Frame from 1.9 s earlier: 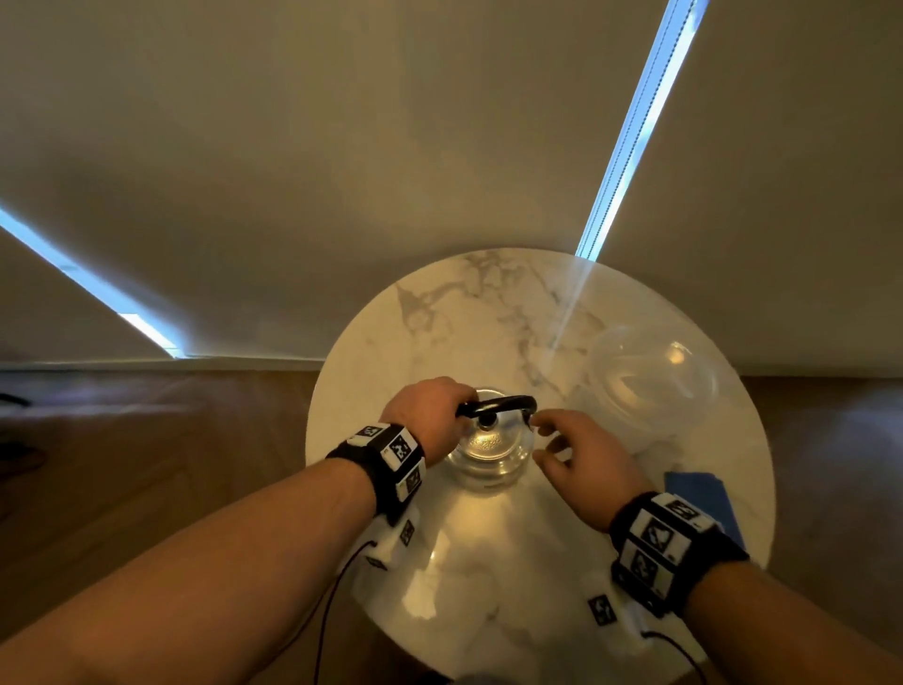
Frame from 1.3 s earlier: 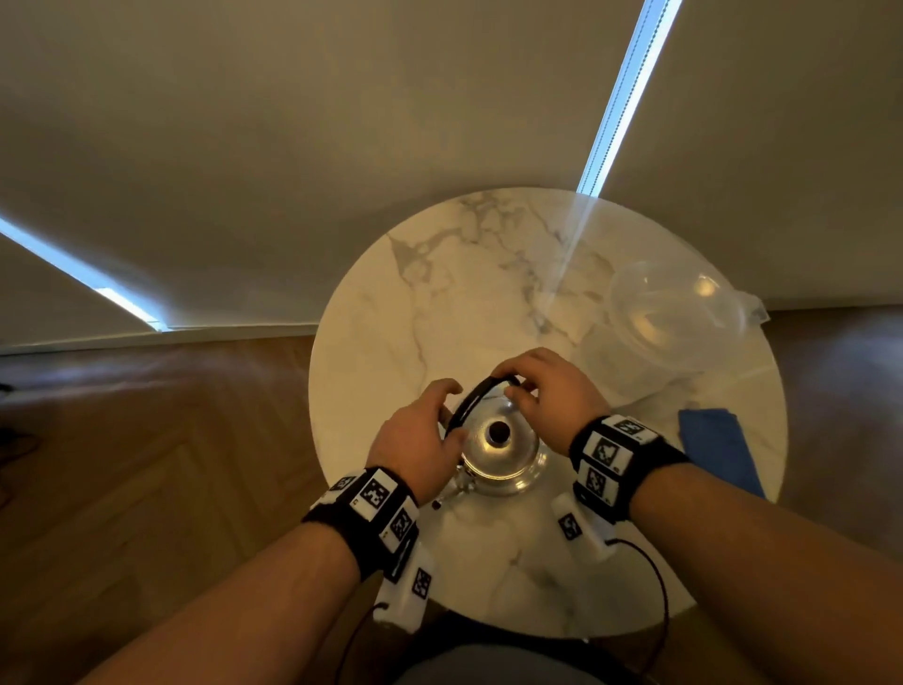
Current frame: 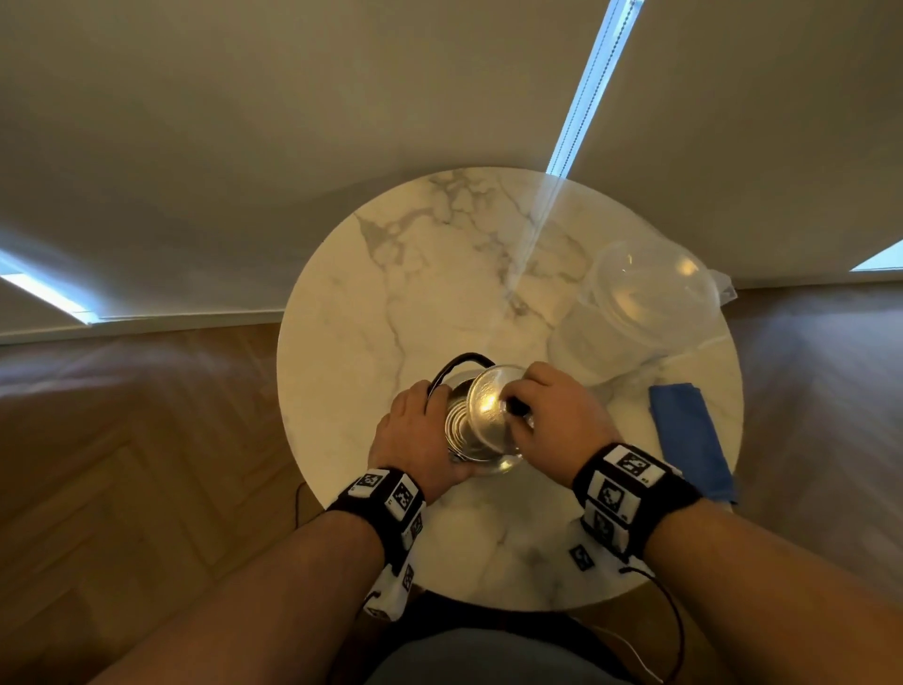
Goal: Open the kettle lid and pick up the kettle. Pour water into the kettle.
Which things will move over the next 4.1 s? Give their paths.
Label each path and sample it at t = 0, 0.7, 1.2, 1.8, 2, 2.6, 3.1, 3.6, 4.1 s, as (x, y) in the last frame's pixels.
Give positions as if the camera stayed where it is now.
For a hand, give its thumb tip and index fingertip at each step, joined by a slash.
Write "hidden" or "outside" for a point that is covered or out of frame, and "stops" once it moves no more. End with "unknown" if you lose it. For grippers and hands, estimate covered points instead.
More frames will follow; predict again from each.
steel kettle lid with black knob: (504, 408) (544, 486) (552, 490) stops
clear plastic pitcher: (635, 311) (635, 311) (635, 311) (634, 323) (639, 337) (643, 355) (648, 400) (634, 420) (616, 439)
left hand: (499, 470)/(450, 395) (489, 470)/(448, 393) (520, 460)/(496, 408) (592, 461)/(585, 439) (601, 460)/(593, 440) (642, 463)/(597, 416) (701, 460)/(599, 396) (626, 454)/(581, 413) (573, 445)/(540, 433)
right hand: (512, 417)/(506, 407) (547, 490)/(545, 477) (688, 332)/(680, 329) (710, 322)/(711, 316) (712, 355)/(702, 365) (734, 365)/(705, 397) (775, 411)/(761, 438) (742, 445)/(716, 341) (664, 434)/(653, 345)

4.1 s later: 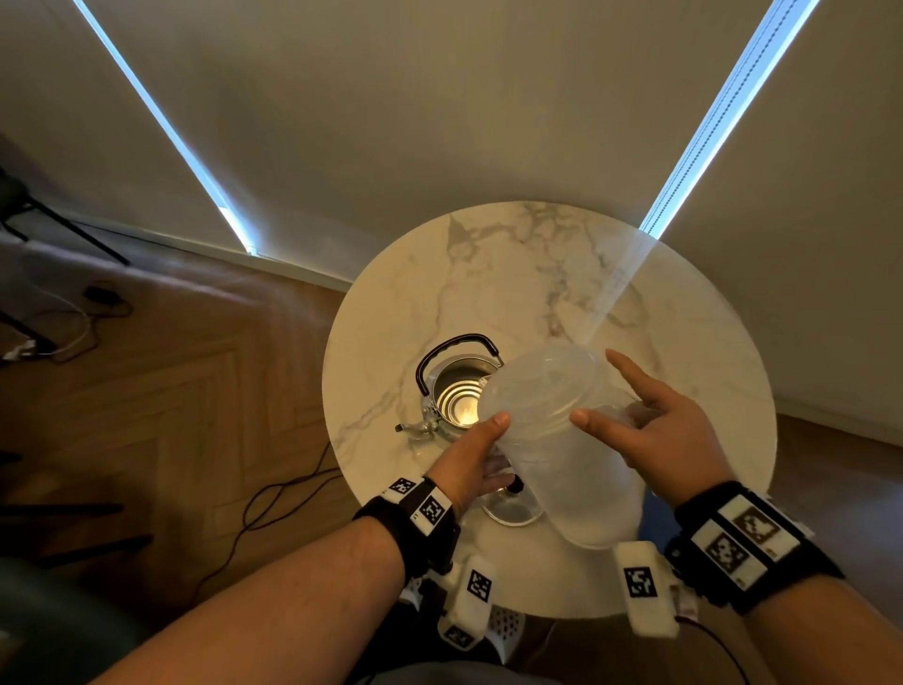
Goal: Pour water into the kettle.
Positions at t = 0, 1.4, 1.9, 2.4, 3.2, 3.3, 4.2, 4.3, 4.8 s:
left hand: (514, 413)/(508, 416) (322, 615)/(312, 611) unknown
right hand: (580, 416)/(608, 347) (541, 386)/(564, 336) unknown

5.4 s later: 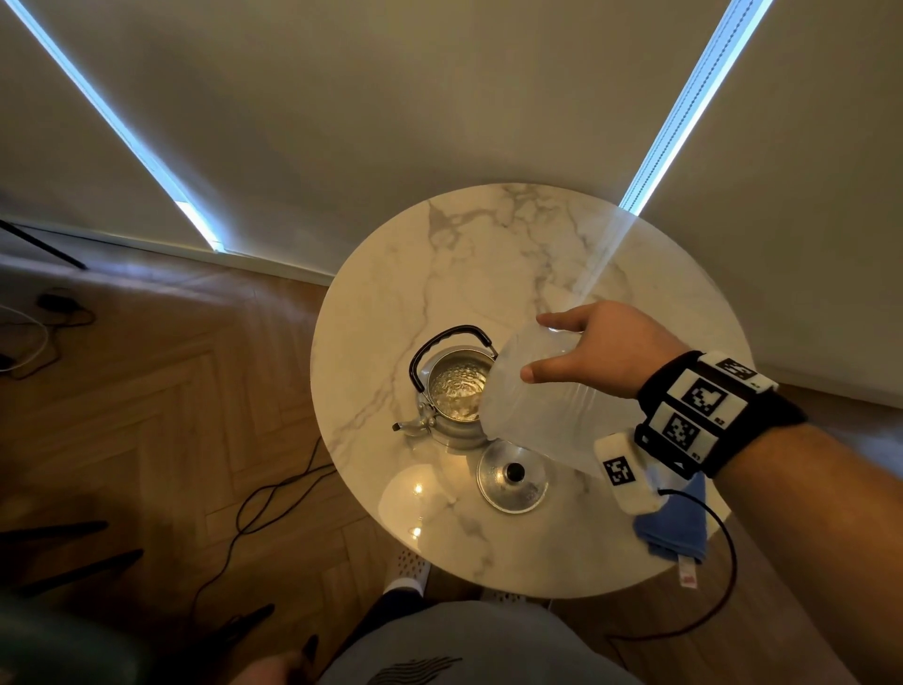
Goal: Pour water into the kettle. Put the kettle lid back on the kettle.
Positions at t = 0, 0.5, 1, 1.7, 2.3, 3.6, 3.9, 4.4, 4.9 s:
clear plastic pitcher: hidden hidden hidden hidden hidden hidden (572, 408) (621, 373) (644, 338)

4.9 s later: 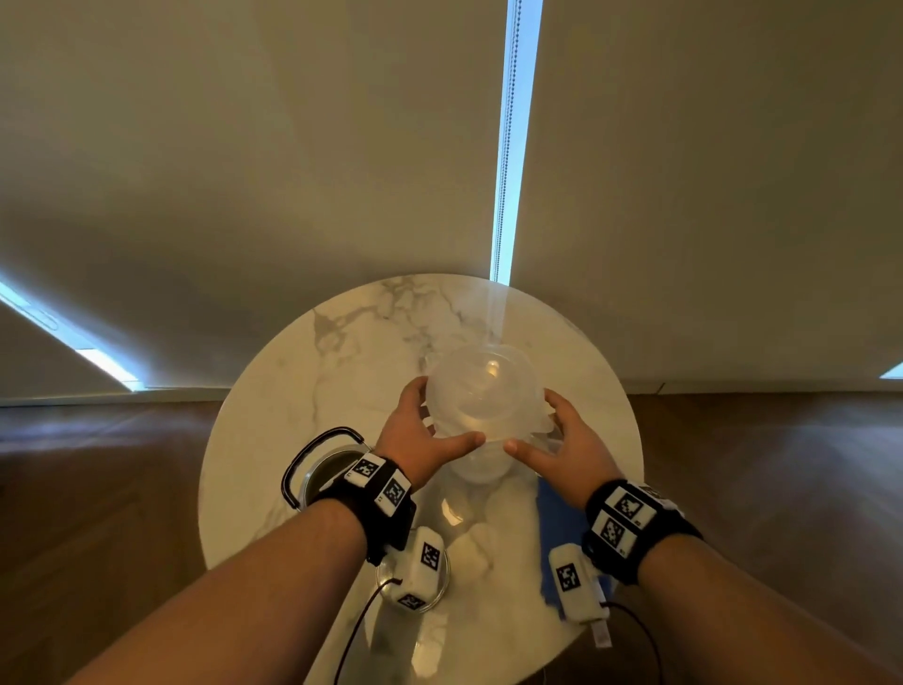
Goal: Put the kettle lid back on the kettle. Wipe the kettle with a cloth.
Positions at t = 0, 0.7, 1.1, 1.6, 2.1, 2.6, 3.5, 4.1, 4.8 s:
steel kettle with black handle: (327, 476) (327, 476) (327, 476) (320, 492) (333, 491) (334, 493) (350, 497) stops
steel kettle lid with black knob: (416, 576) (416, 576) (412, 570) (344, 486) stops
blue cloth: (564, 537) (564, 537) (564, 537) (564, 537) (564, 537) (564, 537) (568, 544) (539, 564) (426, 590)
left hand: (481, 438)/(434, 379) (381, 557)/(379, 538) (305, 603)/(310, 563) (300, 525)/(296, 473) (309, 514)/(308, 479) (311, 512)/(314, 477) (434, 649)/(432, 652) (501, 596)/(488, 526) (399, 548)/(405, 557)
right hand: (506, 445)/(537, 388) (420, 558)/(415, 543) (402, 573)/(402, 566) (337, 492)/(333, 474) (333, 485)/(328, 482) (334, 488)/(329, 478) (583, 546)/(611, 548) (576, 592)/(543, 554) (415, 622)/(400, 591)

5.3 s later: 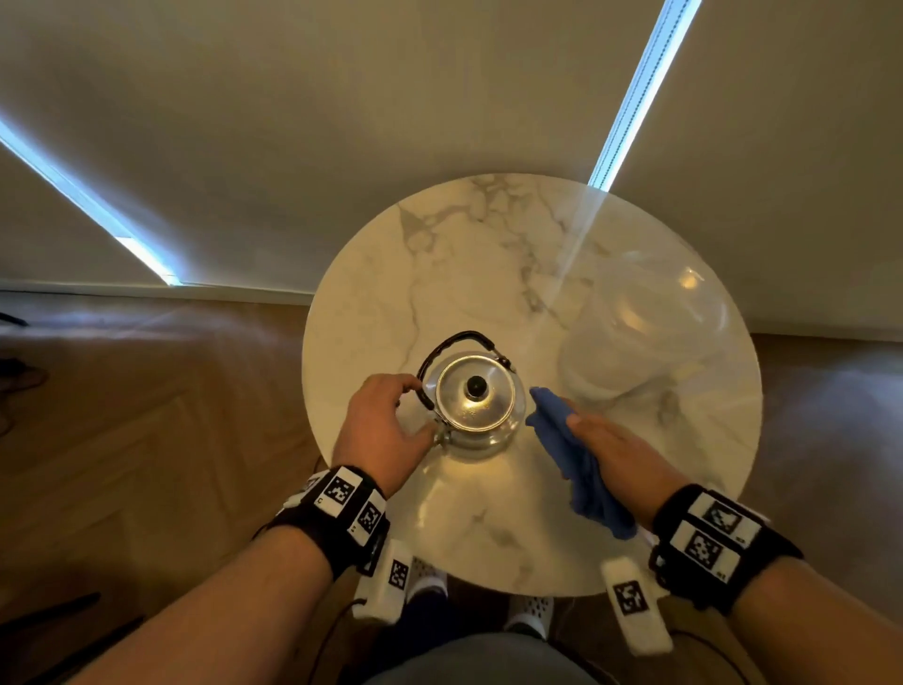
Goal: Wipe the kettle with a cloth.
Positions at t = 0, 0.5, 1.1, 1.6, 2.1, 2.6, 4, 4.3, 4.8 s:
blue cloth: (576, 460) (497, 396) (490, 403) (481, 343) (452, 364) (442, 389) (526, 416) (523, 373) (536, 391)
left hand: (439, 426)/(425, 385) (445, 421)/(426, 347) (453, 418)/(430, 354) (451, 423)/(430, 358) (451, 416)/(429, 360) (446, 412)/(425, 356) (471, 416)/(472, 371) (479, 385)/(480, 372) (477, 388)/(482, 372)
right hand: (571, 409)/(536, 408) (498, 424)/(492, 393) (502, 424)/(491, 413) (503, 356)/(490, 346) (480, 385)/(451, 376) (468, 426)/(444, 401) (533, 438)/(530, 405) (528, 389)/(518, 368) (535, 403)/(519, 381)

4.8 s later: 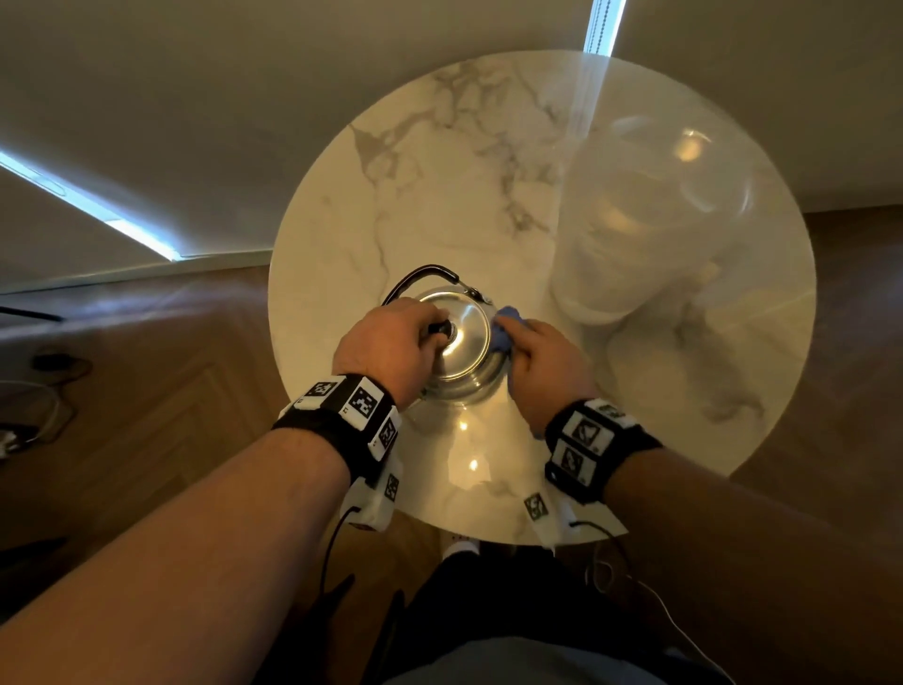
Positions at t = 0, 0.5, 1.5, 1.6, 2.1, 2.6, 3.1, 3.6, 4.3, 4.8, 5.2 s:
steel kettle with black handle: (454, 345) (450, 348) (442, 350) (443, 351) (445, 349) (448, 348) (451, 346) (465, 359) (472, 384) (468, 378) (462, 375)
steel kettle lid with black knob: (449, 335) (449, 335) (449, 335) (449, 335) (449, 335) (449, 335) (442, 336) (454, 350) (463, 375) (460, 368) (459, 366)
blue cloth: (505, 329) (509, 408) (434, 452) (457, 440) (488, 424) (514, 386) (577, 413) (600, 408) (586, 413) (570, 423) (511, 338)
left hand: (439, 333)/(446, 313) (440, 332)/(446, 314) (441, 333)/(447, 318) (440, 333)/(446, 318) (442, 333)/(445, 318) (445, 335)/(445, 318) (404, 286)/(389, 265) (448, 335)/(448, 314) (436, 371)/(472, 379) (417, 360)/(462, 334) (448, 372)/(446, 344)
right hand: (514, 341)/(496, 317) (511, 366)/(503, 351) (450, 418)/(462, 415) (489, 405)/(501, 398) (513, 371)/(516, 359) (511, 347)/(487, 351) (547, 397)/(565, 371) (587, 359)/(584, 332) (612, 417)/(583, 393) (578, 400)/(569, 341) (508, 361)/(491, 314)

